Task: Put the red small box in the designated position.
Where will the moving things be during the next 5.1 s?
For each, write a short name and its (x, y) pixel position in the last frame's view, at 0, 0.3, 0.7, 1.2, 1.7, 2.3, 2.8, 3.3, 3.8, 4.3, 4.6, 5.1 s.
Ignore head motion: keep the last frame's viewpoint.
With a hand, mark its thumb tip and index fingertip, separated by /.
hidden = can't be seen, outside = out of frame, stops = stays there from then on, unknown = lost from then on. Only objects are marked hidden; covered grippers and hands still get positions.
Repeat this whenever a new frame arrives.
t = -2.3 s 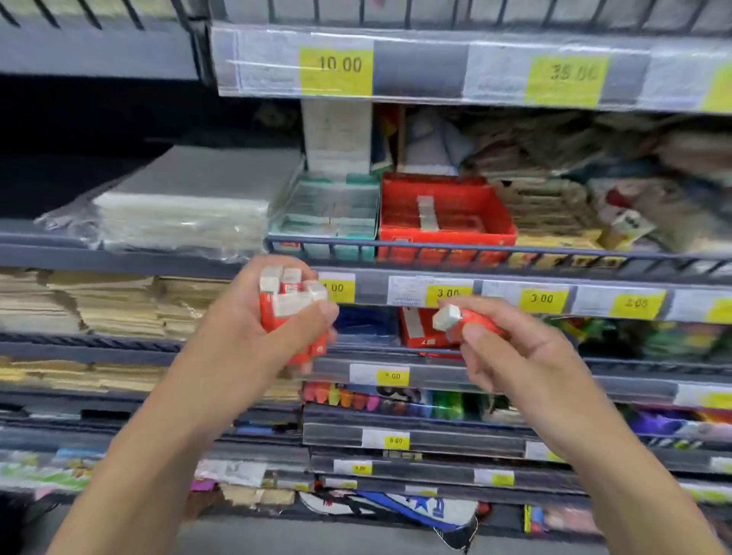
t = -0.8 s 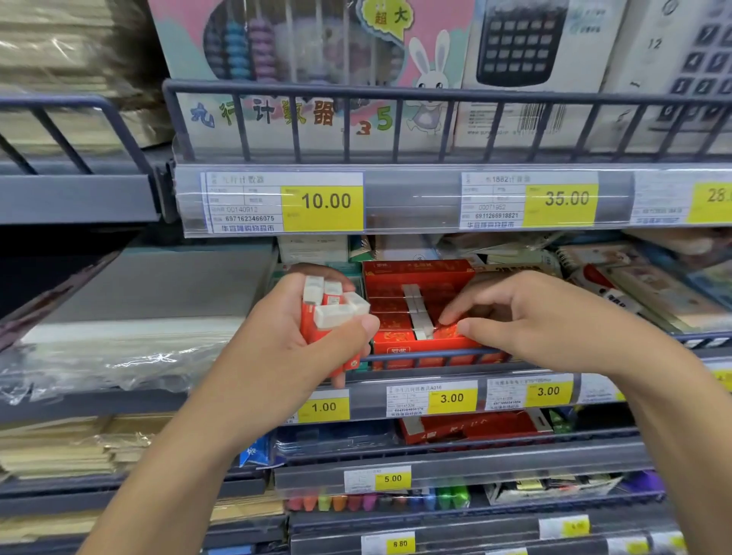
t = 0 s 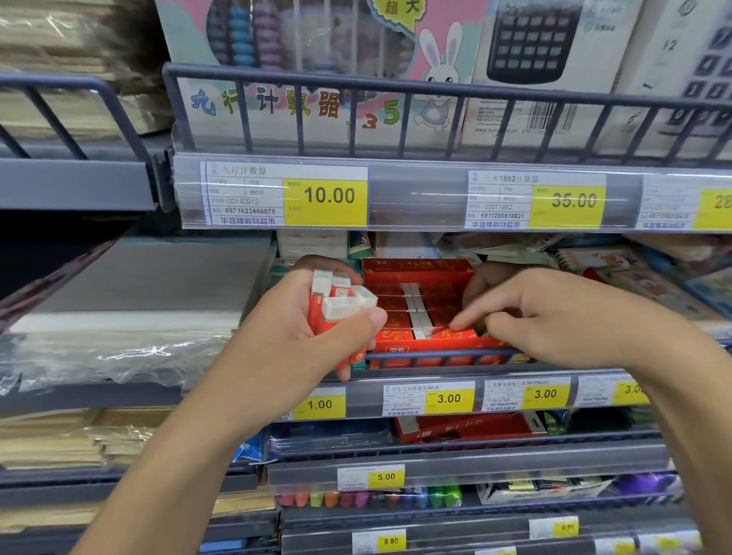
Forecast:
small red and white eraser: (364, 301) (374, 299) (391, 304) (413, 301) (469, 310) (450, 329) (441, 332) stops
small red and white eraser: (343, 322) (353, 319) (367, 327) (363, 326) (344, 307) (346, 306) (351, 305) (379, 323) (394, 327) (426, 277) (394, 260) (384, 285)
small red and white eraser: (341, 288) (351, 286) (366, 292) (357, 289) (338, 278) (340, 278) (347, 278) (368, 292) (350, 304) (331, 286) stops
small red and white eraser: (319, 301) (329, 298) (345, 303) (338, 301) (317, 292) (320, 290) (326, 290) (349, 299) (330, 303) (309, 288) stops
left hand: (379, 313)/(365, 293) (387, 312)/(373, 294) (403, 316)/(388, 300) (398, 304)/(392, 294) (378, 295)/(341, 325) (378, 293)/(343, 331) (388, 292)/(358, 329) (421, 296)/(394, 331) (389, 303)/(385, 321) (353, 294)/(344, 324) (345, 288)/(358, 319) (344, 284)/(359, 305)
right hand: (481, 309)/(446, 327) (468, 330)/(443, 355) (423, 323)/(408, 286) (418, 312)/(403, 283) (480, 289)/(471, 297) (451, 316)/(445, 315) (473, 336)/(426, 327) (394, 342)/(381, 274) (393, 342)/(392, 283) (422, 281)/(418, 260) (397, 259)/(389, 252) (389, 290)/(386, 279)

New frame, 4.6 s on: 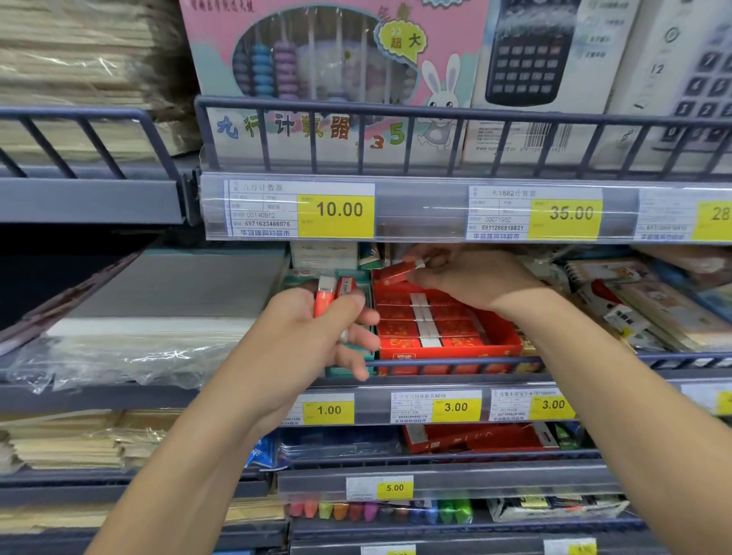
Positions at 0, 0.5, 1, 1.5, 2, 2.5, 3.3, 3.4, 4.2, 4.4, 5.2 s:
small red and white eraser: (401, 271) (392, 295) (395, 296) (399, 297) (404, 299) (404, 299) (404, 299) hidden hidden hidden hidden
small red and white eraser: (345, 292) (346, 296) (378, 319) (407, 310) (448, 289) (444, 303) hidden hidden (443, 299) stops
small red and white eraser: (324, 298) (323, 298) (345, 306) (347, 310) (351, 294) (368, 305) (404, 306) (402, 311) (406, 313) stops
left hand: (354, 297)/(367, 327) (354, 293)/(368, 314) (379, 300)/(391, 317) (380, 301)/(387, 335) (366, 292)/(378, 306) (386, 300)/(383, 293) (396, 321)/(376, 335) (395, 323)/(384, 320) (410, 309)/(412, 277) (407, 311)/(411, 280) (448, 293)/(450, 274)
right hand: (405, 270)/(398, 264) (397, 300)/(394, 289) (394, 317)/(372, 278) (415, 317)/(405, 296) (450, 282)/(445, 276) (439, 294)/(432, 283) (411, 307)/(405, 292) (410, 313)/(405, 299) (445, 297)/(430, 285) (443, 293)/(431, 280) (531, 307)/(514, 301)

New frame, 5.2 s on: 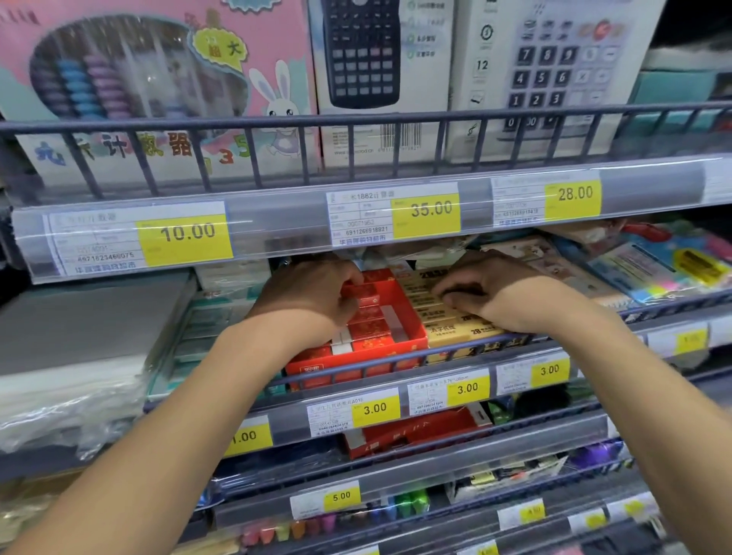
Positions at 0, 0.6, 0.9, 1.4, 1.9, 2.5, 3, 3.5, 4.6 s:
left hand: (361, 294)/(364, 274) (460, 330)/(455, 296) (457, 327)/(454, 303) (465, 328)/(463, 309) (474, 330)/(461, 310) (443, 319)/(437, 306) (430, 302)/(431, 285) (329, 335)/(339, 289) (311, 325)/(319, 294)
right hand: (440, 297)/(426, 293) (489, 311)/(463, 296) (487, 312)/(466, 287) (498, 321)/(480, 296) (491, 321)/(487, 315) (494, 312)/(452, 300) (458, 298)/(437, 283) (396, 288)/(387, 276) (336, 280)/(357, 287)

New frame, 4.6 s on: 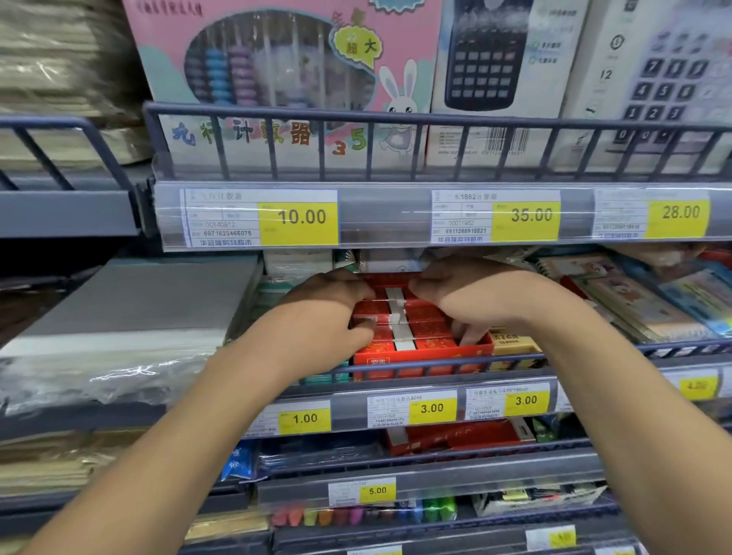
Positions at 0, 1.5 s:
left hand: (375, 319)/(382, 289) (281, 319)/(310, 298)
right hand: (403, 277)/(418, 286) (311, 323)/(296, 310)

